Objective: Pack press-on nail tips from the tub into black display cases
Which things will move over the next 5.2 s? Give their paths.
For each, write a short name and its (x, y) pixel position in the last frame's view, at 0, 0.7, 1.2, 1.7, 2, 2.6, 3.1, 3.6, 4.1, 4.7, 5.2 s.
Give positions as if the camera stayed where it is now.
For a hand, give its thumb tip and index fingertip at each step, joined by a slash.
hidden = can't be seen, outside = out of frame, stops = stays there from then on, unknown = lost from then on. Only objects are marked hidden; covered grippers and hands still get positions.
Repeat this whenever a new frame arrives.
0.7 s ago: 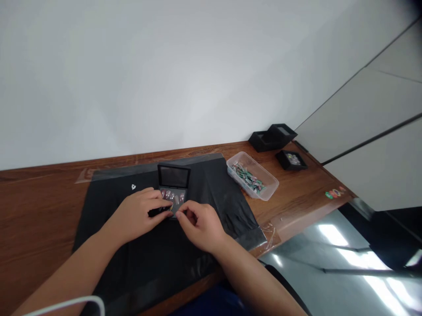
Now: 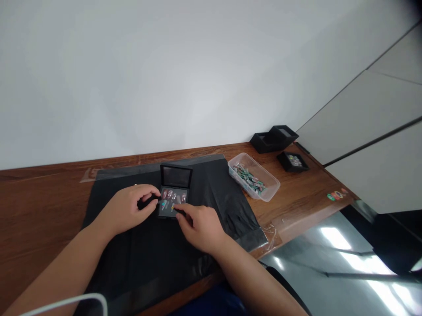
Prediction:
gold and white patterned nail tip: hidden hidden hidden hidden hidden hidden (218, 168) (182, 184) (174, 195) (172, 194) (172, 200)
left hand: (155, 200)/(157, 198) (165, 209)/(170, 204) (162, 203)/(164, 198) (156, 196)/(153, 197) (156, 195)/(154, 195) (143, 181)/(140, 173) (148, 185)/(148, 182) (132, 175)/(132, 178) (163, 198)/(167, 195) (165, 196)/(172, 195) (170, 195)/(172, 196)
right hand: (179, 216)/(173, 208) (177, 219)/(171, 212) (176, 226)/(167, 221) (260, 169)/(254, 167) (243, 174)/(241, 171) (250, 163)/(251, 166) (219, 163)/(218, 168) (183, 184)/(178, 174) (178, 195)/(173, 185) (170, 201)/(172, 195) (171, 208)/(173, 202)

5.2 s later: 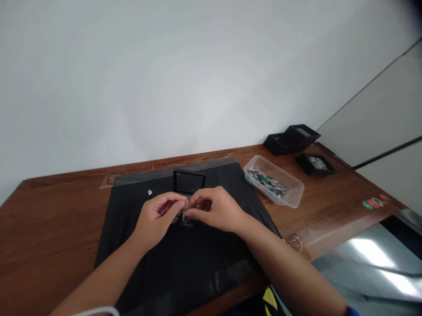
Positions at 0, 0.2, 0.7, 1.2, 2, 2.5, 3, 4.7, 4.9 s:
gold and white patterned nail tip: (186, 207) (188, 205) (188, 205) (187, 217) stops
left hand: (184, 202)/(185, 203) (185, 203)/(184, 201) (172, 194)/(168, 190) (147, 180)/(148, 183) (152, 181)/(151, 187) (151, 189)/(150, 183) (152, 192)/(151, 191) (144, 179)/(148, 186) (145, 179)/(149, 186)
right hand: (185, 215)/(187, 209) (189, 212)/(185, 195) (188, 210)/(184, 199) (190, 224)/(187, 214) (187, 222)/(189, 216) (183, 226)/(190, 222) (183, 222)/(187, 220) (265, 173)/(266, 174) (265, 177)/(268, 176)

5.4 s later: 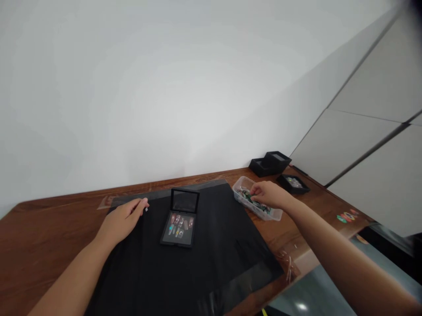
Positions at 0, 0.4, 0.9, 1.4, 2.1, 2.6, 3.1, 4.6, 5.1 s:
black nail tip with silver decoration: hidden hidden hidden hidden (258, 187) (226, 206) (186, 209) (182, 222) (179, 221)
left hand: (146, 200)/(147, 208) (147, 201)/(148, 208) (149, 202)/(149, 208) (151, 204)/(150, 209) (152, 203)/(151, 208) (147, 196)/(148, 203) (166, 212)/(169, 209) (183, 217)/(184, 219) (181, 215)/(182, 218)
right hand: (254, 199)/(253, 197) (253, 201)/(257, 200) (255, 201)/(258, 200) (250, 201)/(250, 202) (258, 187)/(258, 191) (229, 203)/(222, 204) (190, 210)/(187, 207) (180, 227)/(180, 221) (181, 222)/(178, 216)

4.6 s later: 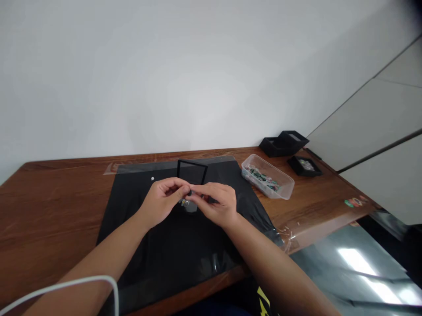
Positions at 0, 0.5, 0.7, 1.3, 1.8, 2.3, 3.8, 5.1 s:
black nail tip with silver decoration: (190, 192) (187, 191) (189, 190) (192, 201) (191, 200) (197, 198) (200, 203) (194, 198)
left hand: (191, 188)/(191, 190) (189, 186)/(190, 189) (185, 183)/(187, 187) (180, 195)/(184, 185) (174, 189)/(177, 185) (174, 189)/(177, 186) (173, 184)/(176, 182) (175, 187)/(176, 183)
right hand: (189, 197)/(188, 191) (188, 193)/(186, 187) (192, 191)/(193, 189) (194, 202)/(193, 203) (193, 202)/(190, 204) (199, 194)/(200, 195) (202, 196)/(192, 195) (197, 204)/(191, 193)

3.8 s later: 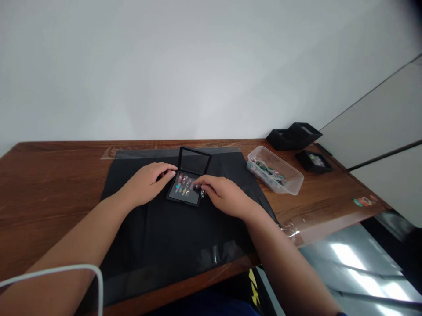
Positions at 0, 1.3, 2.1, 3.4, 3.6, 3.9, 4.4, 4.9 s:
black nail tip with silver decoration: (202, 193) (196, 188) (195, 195) (194, 196) (196, 197) stops
left hand: (174, 172)/(177, 170) (176, 176)/(177, 172) (176, 175)/(178, 172) (174, 173)/(178, 172) (177, 174)/(178, 172) (181, 178)/(178, 172) (180, 188)/(178, 173) (183, 194)/(180, 170)
right hand: (204, 186)/(194, 185) (199, 194)/(193, 182) (199, 196)/(197, 196) (197, 197)/(195, 197) (200, 199)/(198, 200) (196, 205)/(198, 199) (203, 203)/(199, 197) (203, 201)/(196, 193)

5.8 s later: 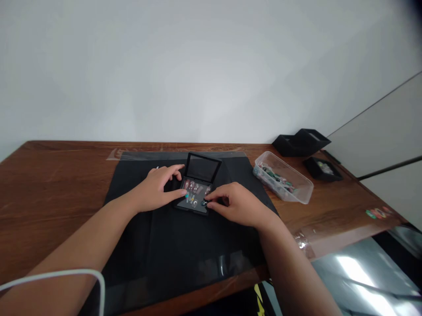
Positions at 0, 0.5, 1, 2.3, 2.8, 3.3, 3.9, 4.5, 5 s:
left hand: (185, 190)/(185, 167) (190, 196)/(183, 153) (184, 194)/(186, 167) (190, 196)/(187, 172) (189, 198)/(187, 170) (188, 188)/(186, 170) (184, 190)/(187, 173) (185, 184)/(187, 174) (186, 183)/(186, 174)
right hand: (209, 204)/(205, 202) (204, 203)/(210, 202) (201, 201)/(207, 202) (217, 203)/(207, 199) (205, 209)/(203, 200) (205, 211)/(208, 203) (204, 207)/(208, 200) (214, 195)/(212, 193) (215, 193)/(209, 192)

